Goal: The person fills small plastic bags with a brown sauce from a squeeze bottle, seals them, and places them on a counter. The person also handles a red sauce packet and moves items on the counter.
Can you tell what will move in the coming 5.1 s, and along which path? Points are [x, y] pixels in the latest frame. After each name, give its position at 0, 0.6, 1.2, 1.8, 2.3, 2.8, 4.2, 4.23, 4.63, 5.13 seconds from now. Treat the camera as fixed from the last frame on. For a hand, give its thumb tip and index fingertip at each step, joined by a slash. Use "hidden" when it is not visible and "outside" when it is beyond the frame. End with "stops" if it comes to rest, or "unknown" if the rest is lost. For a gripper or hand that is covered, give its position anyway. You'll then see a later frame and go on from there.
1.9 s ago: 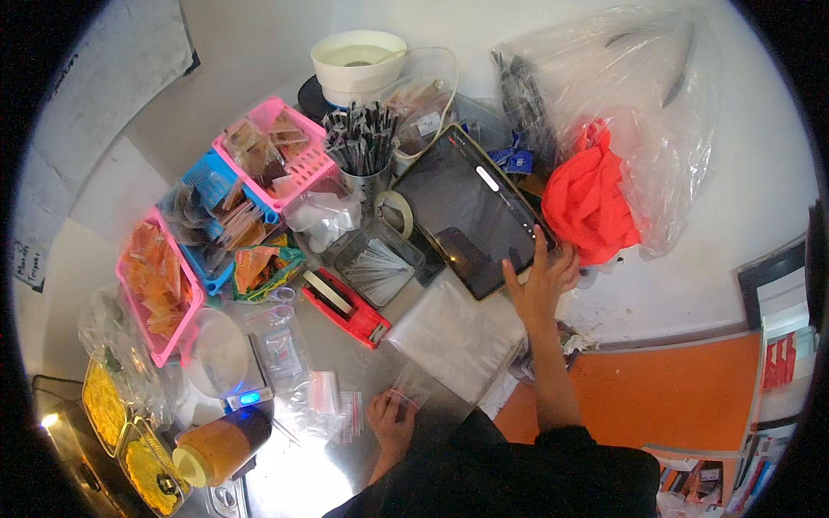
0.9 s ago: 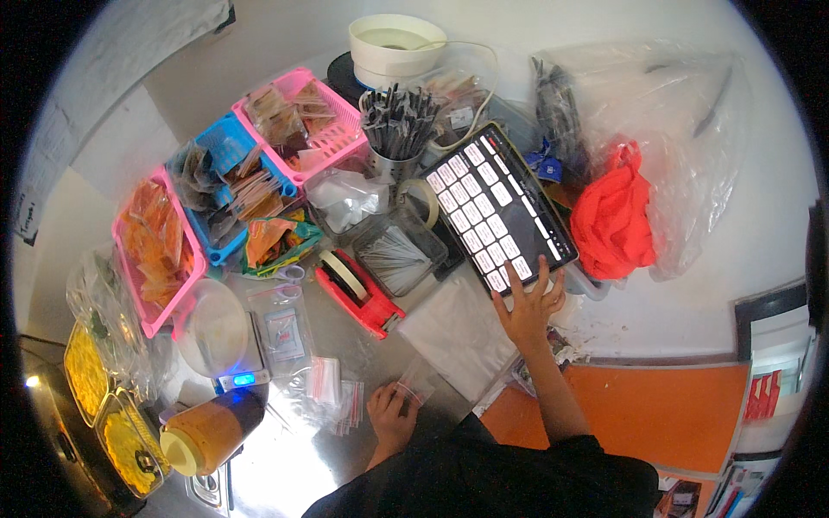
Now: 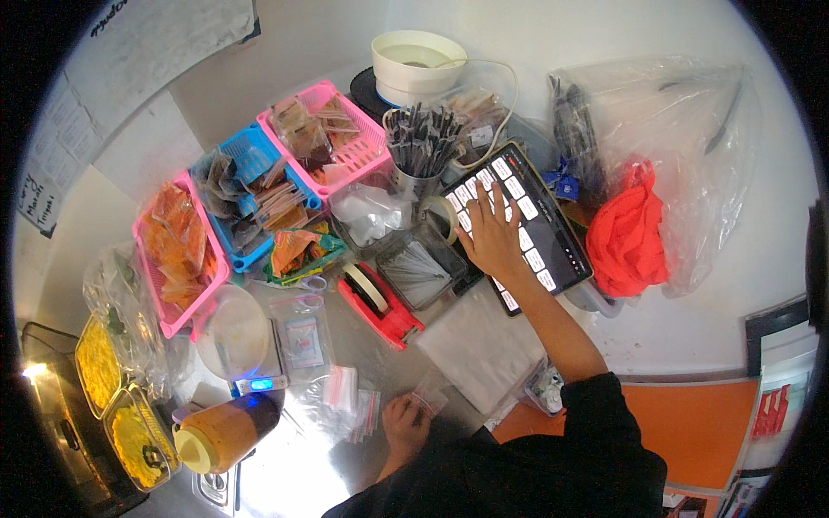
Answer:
small clear zip bag: [429, 395] [431, 396] [430, 396] [509, 401] [569, 399] hidden hidden hidden hidden hidden
white printed label: hidden hidden hidden hidden hidden hidden [639, 504] [639, 504] [636, 499] outside
left hand: [429, 410]/[419, 400] [430, 412]/[419, 401] [432, 411]/[421, 396] [431, 397]/[427, 380] [565, 397]/[563, 387] [594, 431]/[594, 426] [606, 489]/[599, 487] [606, 492]/[600, 489] [619, 496]/[613, 492] [609, 494]/[605, 490]
right hand: [460, 228]/[472, 203] [428, 319]/[432, 291] [450, 303]/[475, 265] [528, 405]/[542, 403] [671, 491]/[679, 492] [671, 476]/[673, 480] [640, 517]/[641, 513] [639, 516]/[640, 511] [629, 506]/[632, 499] [620, 503]/[629, 500]

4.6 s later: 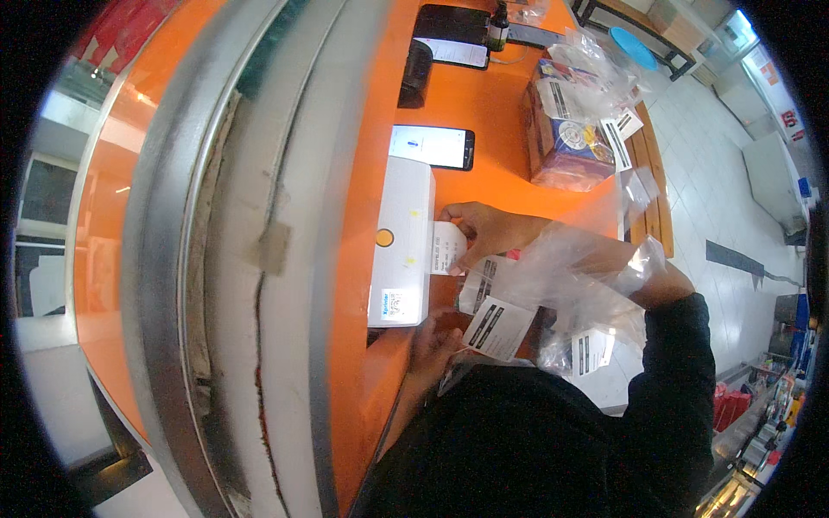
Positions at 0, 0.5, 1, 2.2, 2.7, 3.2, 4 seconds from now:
small clear zip bag: hidden hidden hidden hidden [461, 451] [457, 441] [451, 427]
white printed label: [448, 247] [514, 252] [642, 263] [569, 337] [755, 322] [749, 322] [566, 381]
left hand: [459, 329]/[454, 312] [460, 327]/[455, 308] [544, 337]/[542, 322] [558, 345]/[547, 333] [505, 418]/[505, 396] [395, 396]/[392, 389] [465, 402]/[487, 388]
right hand: [470, 270]/[451, 248] [464, 234]/[451, 202] [594, 286]/[644, 219] [575, 344]/[585, 324] [741, 351]/[748, 345] [749, 356]/[751, 351] [584, 409]/[598, 417]

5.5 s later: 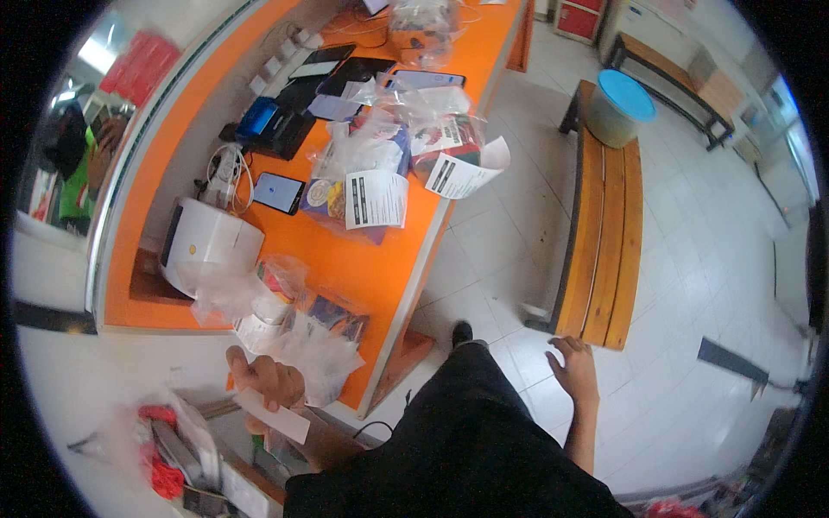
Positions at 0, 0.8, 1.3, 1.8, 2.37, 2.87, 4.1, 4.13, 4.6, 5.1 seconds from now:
small clear zip bag: hidden hidden hidden hidden hidden hidden [521, 450] [523, 464] outside outside
white printed label: [273, 414] hidden hidden hidden [293, 275] [323, 409] [432, 505] [435, 516] outside outside
takeaway bag with long receipt: [424, 31] [424, 31] [427, 32] [425, 19] outside [89, 106] hidden hidden hidden hidden
left hand: [248, 399]/[238, 364] [242, 261]/[202, 271] [215, 212]/[192, 220] [306, 236]/[278, 239] [306, 339]/[282, 329] [329, 426]/[321, 428] [446, 493]/outside [445, 502]/outside outside outside
right hand: [551, 355]/[554, 345] [522, 56]/[525, 58] [404, 1]/[397, 11] outside/[386, 9] outside unknown

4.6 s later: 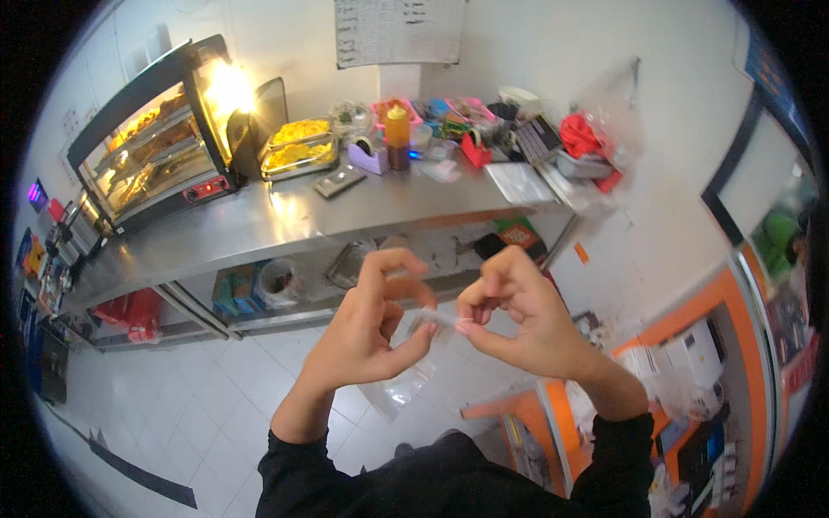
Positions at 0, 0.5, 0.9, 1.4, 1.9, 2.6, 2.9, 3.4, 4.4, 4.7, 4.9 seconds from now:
small clear zip bag: [399, 385] [379, 190] hidden hidden hidden hidden hidden [453, 90] [414, 174] [390, 175] [397, 171]
white printed label: [442, 317] [405, 135] [380, 130] [455, 14] outside outside outside hidden hidden hidden hidden
digital scale with blue display: [416, 153] [416, 153] [416, 153] [416, 153] [416, 153] [416, 153] [416, 153] [416, 153] [413, 159] [414, 167] [425, 175]
round translucent plastic dish: [420, 135] [420, 135] [420, 135] [420, 135] [420, 135] [420, 135] [420, 135] [420, 135] [413, 139] [414, 145] [415, 154]
left hand: [429, 328]/[406, 261] [386, 164]/[365, 144] [378, 134]/[364, 125] [348, 101]/[337, 95] [320, 127]/[310, 128] [304, 168]/[296, 161] [297, 115]/[288, 118] [451, 89]/[446, 80] [406, 176]/[406, 173] [383, 171]/[384, 175] [387, 164]/[389, 174]
right hand: [468, 322]/[492, 285] [426, 138]/[441, 126] [401, 113]/[398, 97] [449, 19]/[454, 16] outside [472, 4]/[494, 17] outside [471, 95]/[471, 81] [413, 178]/[406, 167] [421, 185]/[418, 175] [435, 189]/[431, 180]

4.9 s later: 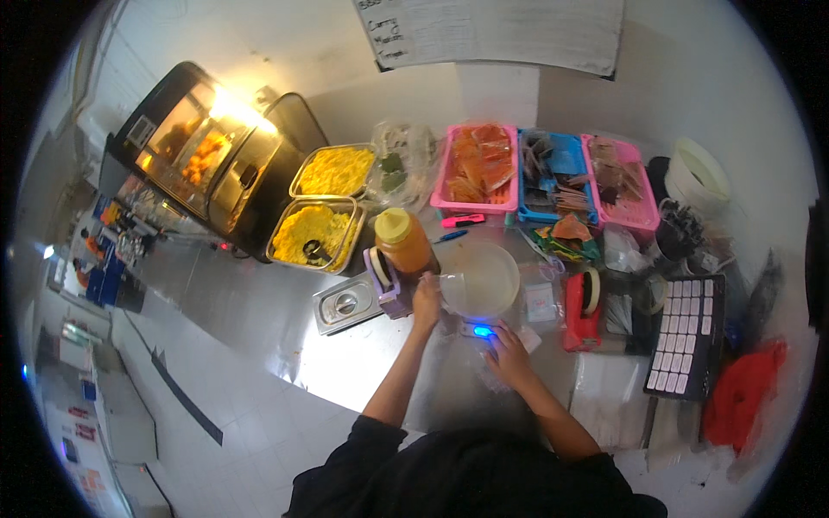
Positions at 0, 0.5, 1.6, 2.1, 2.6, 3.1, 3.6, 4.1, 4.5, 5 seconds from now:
small clear zip bag: [449, 290] [427, 341] [225, 218] [269, 286] [353, 387] [400, 417] [388, 437] [391, 439] [397, 440] [444, 412]
digital scale with blue display: [482, 324] hidden [425, 397] [419, 397] [364, 392] [407, 390] stops
round translucent plastic dish: [479, 280] [470, 343] [433, 366] [427, 365] [381, 358] [392, 356] stops
clear food warmer lid: [263, 166] [263, 166] [261, 164] [323, 197] [317, 203] stops
left hand: [434, 278]/[438, 288] [427, 348]/[417, 339] [234, 222]/[217, 221] [350, 249]/[353, 236] [343, 372]/[351, 370] [382, 423]/[377, 406] [393, 444]/[384, 438] [389, 448]/[387, 451] [394, 448]/[389, 452] [455, 435]/[447, 433]
right hand: [487, 352]/[490, 332] [488, 319]/[515, 295] [416, 411]/[451, 391] [409, 405]/[444, 387] [362, 413]/[410, 373] [434, 420]/[435, 405] [391, 441]/[390, 432] [417, 442]/[419, 410] [414, 444]/[416, 413] [455, 435]/[463, 419]

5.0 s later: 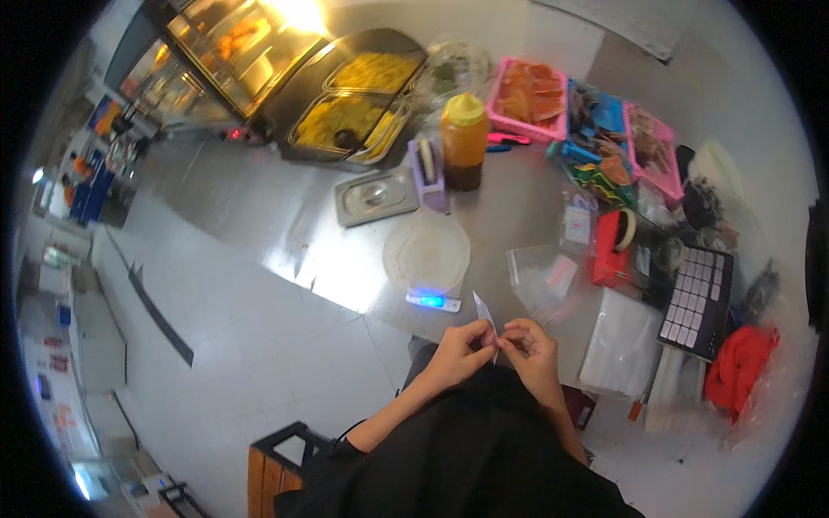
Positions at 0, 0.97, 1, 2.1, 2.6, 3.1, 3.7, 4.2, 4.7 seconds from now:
small clear zip bag: [486, 319] [520, 269] [526, 265] [529, 283] [551, 309] [564, 334] hidden hidden hidden
squeeze bottle of brown sauce: [464, 142] [464, 142] [464, 142] [464, 142] [463, 140] [470, 134] [468, 153] [356, 169] [254, 177]
left hand: [496, 346]/[486, 343] [504, 298]/[518, 284] [502, 293]/[517, 277] [500, 302]/[515, 284] [481, 160]/[439, 116] [491, 143]/[443, 120] [470, 175]/[442, 119] [365, 206]/[251, 110] [200, 195]/[201, 176]
right hand: [497, 344]/[505, 328] [580, 336]/[597, 338] [609, 343]/[625, 348] [485, 310]/[513, 264] [525, 316]/[571, 285] [536, 343]/[593, 322] [539, 217]/[514, 199] [384, 199]/[381, 174] [338, 137]/[310, 144]

